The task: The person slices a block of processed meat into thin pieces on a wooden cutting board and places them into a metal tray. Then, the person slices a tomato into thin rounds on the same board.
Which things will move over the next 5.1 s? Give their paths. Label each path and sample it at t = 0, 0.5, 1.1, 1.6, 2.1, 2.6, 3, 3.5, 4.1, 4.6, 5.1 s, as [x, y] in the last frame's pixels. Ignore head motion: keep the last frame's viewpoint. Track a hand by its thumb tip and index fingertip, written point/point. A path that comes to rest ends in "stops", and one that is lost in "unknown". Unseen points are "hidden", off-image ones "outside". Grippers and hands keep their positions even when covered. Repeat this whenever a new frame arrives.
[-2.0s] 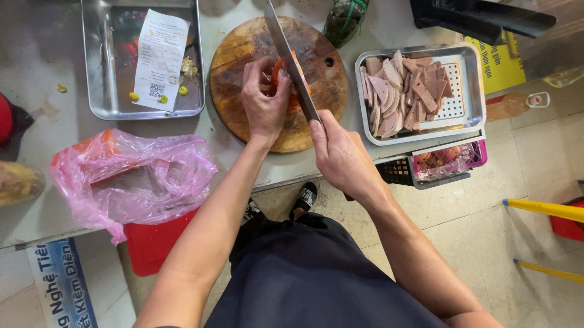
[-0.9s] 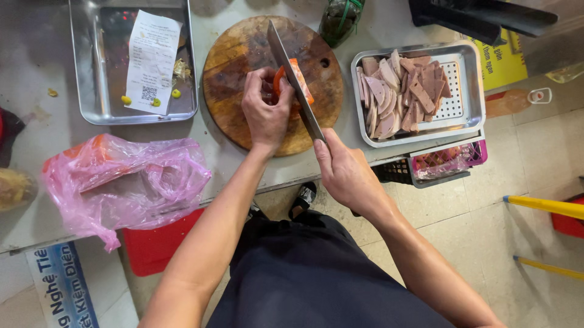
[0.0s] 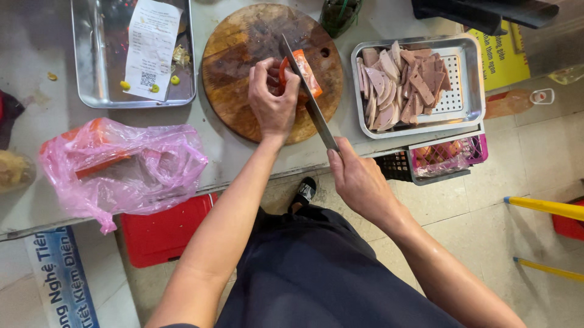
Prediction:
steel cleaver with wooden handle: [312, 102] [305, 91] [275, 59] [296, 57] [349, 41] [370, 31] [260, 33] [244, 59] [302, 72] [283, 102] [291, 111]
orange-skinned processed meat half: [283, 75] [282, 75] [286, 74] [263, 96] [269, 72] [248, 80] [248, 80] [248, 80] [265, 70] [266, 87] [265, 88]
orange-skinned processed meat half: [307, 74] [307, 74] [307, 74] [307, 74] [307, 74] [311, 37] [169, 156] [120, 143] [118, 157] stops
left hand: [289, 72]/[279, 64] [290, 69]/[281, 65] [286, 67]/[276, 60] [250, 86]/[246, 83] [293, 99]/[279, 73] [324, 69]/[298, 6] [192, 179]/[152, 149] [146, 149]/[132, 119] [274, 86]/[257, 54] [274, 106]/[266, 81] [273, 106]/[265, 80]
right hand: [330, 152]/[333, 141] [322, 139]/[328, 133] [302, 107]/[306, 94] [322, 86]/[325, 98] [363, 87]/[361, 100] [380, 80]/[376, 95] [293, 82]/[297, 98] [279, 103]/[280, 114] [322, 118]/[319, 103] [314, 144]/[318, 119] [319, 150]/[321, 127]

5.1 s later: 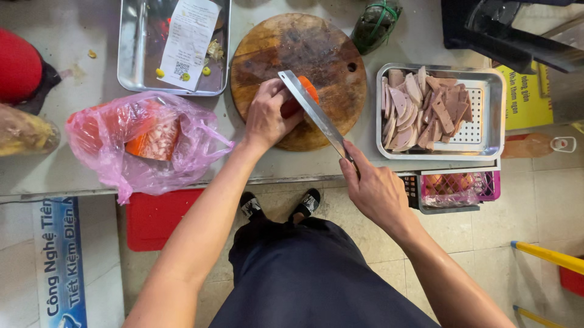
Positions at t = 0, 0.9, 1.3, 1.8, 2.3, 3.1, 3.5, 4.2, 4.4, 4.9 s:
steel cleaver with wooden handle: [319, 121] [305, 100] [315, 96] [311, 118] [304, 103] [312, 119] [319, 127] [299, 97] [319, 115] [315, 124]
orange-skinned processed meat half: [297, 97] [294, 104] [297, 103] [292, 108] stops
left hand: [301, 114]/[298, 88] [299, 119]/[297, 91] [299, 120]/[295, 94] stops
right hand: [342, 163]/[346, 141] [332, 140]/[334, 122] [338, 131]/[339, 117] [340, 161]/[341, 141] [331, 146]/[333, 127] [342, 158]/[340, 139] [343, 163]/[344, 144] [325, 135]/[326, 117] [350, 157]/[345, 142] [343, 168]/[342, 149]

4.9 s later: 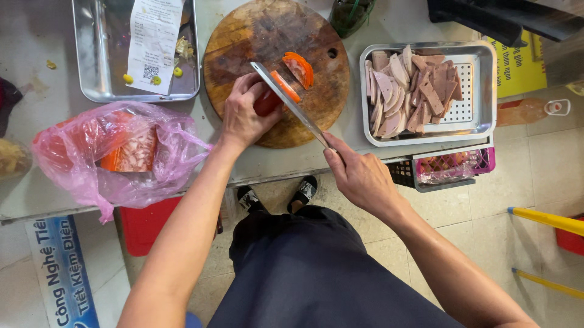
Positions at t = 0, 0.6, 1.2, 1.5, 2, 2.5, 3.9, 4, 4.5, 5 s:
steel cleaver with wooden handle: [297, 111] [299, 113] [291, 103] [293, 110] [290, 105] [293, 93] [279, 92] [294, 83] [291, 114] [292, 111]
right hand: [329, 155]/[328, 135] [322, 146]/[321, 126] [327, 146]/[325, 127] [327, 154]/[326, 132] [320, 144]/[319, 123] [325, 131]/[323, 116] [312, 128]/[310, 110] [325, 127]/[322, 112] [327, 157]/[324, 137] [321, 148]/[319, 128]

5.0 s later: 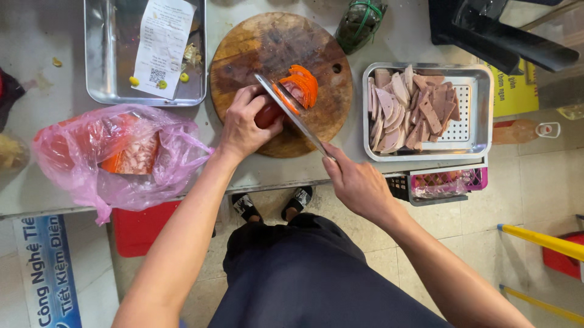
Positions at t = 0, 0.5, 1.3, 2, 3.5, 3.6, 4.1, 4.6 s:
steel cleaver with wooden handle: [297, 121] [295, 96] [275, 97] [292, 103] [291, 69] [299, 57] [312, 66] [274, 45]
orange-skinned processed meat half: [270, 112] [270, 109] [269, 113] [271, 112] [271, 114] [272, 114] [339, 116] [339, 116]
left hand: [279, 120]/[271, 98] [275, 119]/[270, 97] [278, 119]/[273, 96] [277, 118]/[271, 98] [271, 121]/[268, 99] [275, 116]/[270, 95] [432, 134]/[436, 124] [556, 160]/[555, 155]
right hand: [325, 159]/[323, 140] [325, 143]/[322, 128] [312, 141]/[310, 124] [329, 150]/[327, 134] [333, 131]/[331, 109] [332, 121]/[338, 96] [385, 131]/[384, 120] [526, 147]/[508, 139]

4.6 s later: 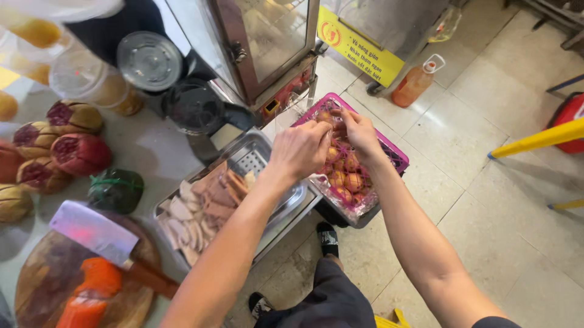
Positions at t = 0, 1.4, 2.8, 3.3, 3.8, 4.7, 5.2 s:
steel cleaver with wooden handle: [105, 239] [105, 239] [105, 239] [145, 191] [78, 225] [149, 286] [139, 283]
orange-skinned processed meat half: [82, 311] [82, 311] [82, 311] [82, 311] outside outside outside
left hand: [329, 136]/[329, 129] [306, 124]/[303, 124] [157, 254]/[160, 244] outside/[113, 322] [107, 326]/[76, 326] [117, 316]/[88, 314] [119, 318]/[89, 315]
right hand: [343, 111]/[330, 115] [286, 92]/[281, 101] [189, 225]/[185, 222] [179, 250]/[154, 228] [125, 314]/[96, 287] outside/[149, 314] outside/[143, 307]

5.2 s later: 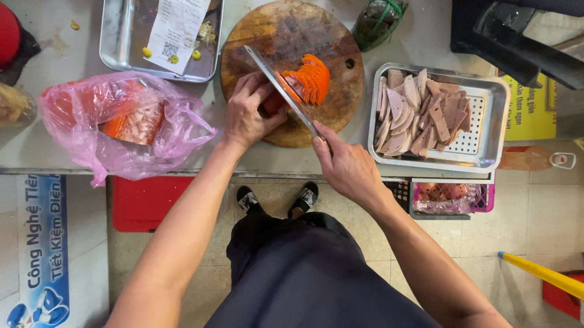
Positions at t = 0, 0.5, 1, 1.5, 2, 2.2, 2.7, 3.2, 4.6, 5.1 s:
steel cleaver with wooden handle: [287, 97] [276, 80] [290, 93] [295, 105] [299, 104] [283, 86] [281, 84] [292, 105] [318, 85] [315, 101]
right hand: [318, 142]/[319, 122] [312, 124]/[311, 109] [323, 132]/[322, 117] [330, 155]/[330, 137] [329, 148]/[327, 129] [313, 127]/[313, 112] [313, 126]/[312, 111] [327, 154]/[327, 137] [341, 133]/[338, 123] [340, 151]/[338, 137]

